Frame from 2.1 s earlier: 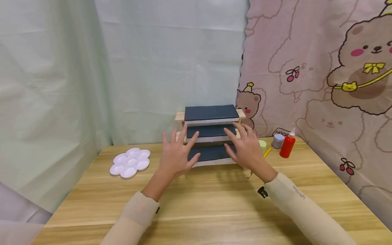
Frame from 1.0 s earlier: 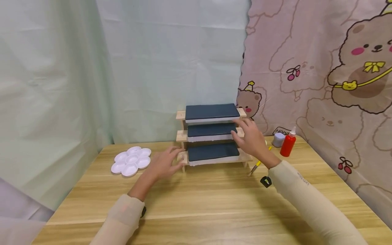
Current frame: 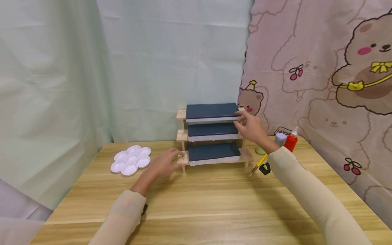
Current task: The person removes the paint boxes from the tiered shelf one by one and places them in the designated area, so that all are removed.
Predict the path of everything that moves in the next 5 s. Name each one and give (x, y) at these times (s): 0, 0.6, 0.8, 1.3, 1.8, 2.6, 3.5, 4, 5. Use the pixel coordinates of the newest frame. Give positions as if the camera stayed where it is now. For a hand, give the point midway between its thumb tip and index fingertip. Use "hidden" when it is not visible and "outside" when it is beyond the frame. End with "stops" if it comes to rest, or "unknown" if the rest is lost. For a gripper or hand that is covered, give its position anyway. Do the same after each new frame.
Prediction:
dark blue flat paint box: (213, 112) (213, 112) (213, 112) (213, 112) (213, 112) (215, 114) (218, 113) (220, 113) (223, 114)
right hand: (228, 117) (230, 121) (230, 121) (227, 119) (226, 119) (227, 118) (231, 117) (232, 117) (237, 119)

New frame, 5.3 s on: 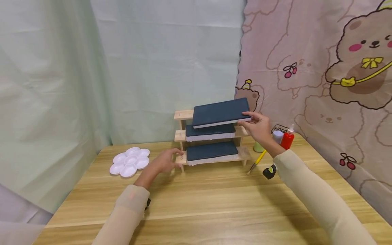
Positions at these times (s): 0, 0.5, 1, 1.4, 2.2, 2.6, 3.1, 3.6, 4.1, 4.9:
dark blue flat paint box: (222, 113) (225, 115) (228, 118) (230, 122) (235, 129) (237, 135) (241, 139) (247, 145) (253, 155) (260, 165)
right hand: (234, 118) (239, 119) (245, 123) (249, 126) (256, 133) (259, 139) (263, 143) (271, 150) (278, 158) (285, 168)

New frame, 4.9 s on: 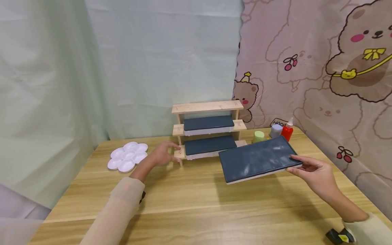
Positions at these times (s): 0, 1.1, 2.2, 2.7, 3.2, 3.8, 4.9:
dark blue flat paint box: (259, 160) (267, 173) (270, 176) (271, 177) (271, 178) (271, 179) (271, 183)
right hand: (284, 162) (292, 175) (294, 178) (295, 179) (295, 181) (296, 183) (295, 190)

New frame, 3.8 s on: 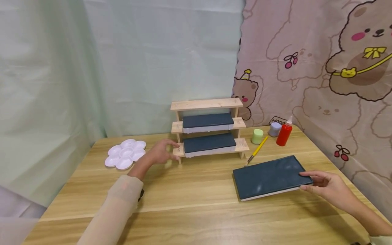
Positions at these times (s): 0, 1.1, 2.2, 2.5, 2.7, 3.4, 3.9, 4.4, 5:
right hand: (295, 181) (295, 188) (295, 191) (294, 191) (295, 192) (291, 179) (278, 169) (272, 158) (258, 151)

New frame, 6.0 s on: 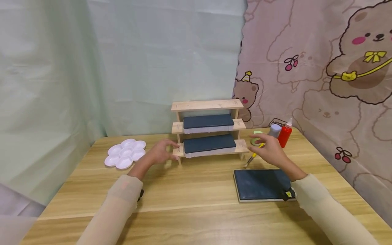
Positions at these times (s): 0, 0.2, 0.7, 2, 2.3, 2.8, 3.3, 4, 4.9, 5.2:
right hand: (243, 142) (241, 140) (236, 134) (222, 124) (220, 124) (217, 123) stops

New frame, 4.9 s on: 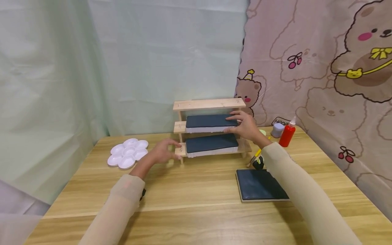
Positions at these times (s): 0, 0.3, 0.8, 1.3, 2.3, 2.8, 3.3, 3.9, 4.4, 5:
dark blue paint box with white base: (212, 122) (213, 122) (213, 122) (212, 123) (214, 130) (213, 135) (212, 138) (212, 145) (213, 149) (215, 157)
right hand: (218, 126) (220, 126) (221, 125) (221, 126) (222, 132) (223, 136) (223, 140) (223, 146) (224, 150) (227, 157)

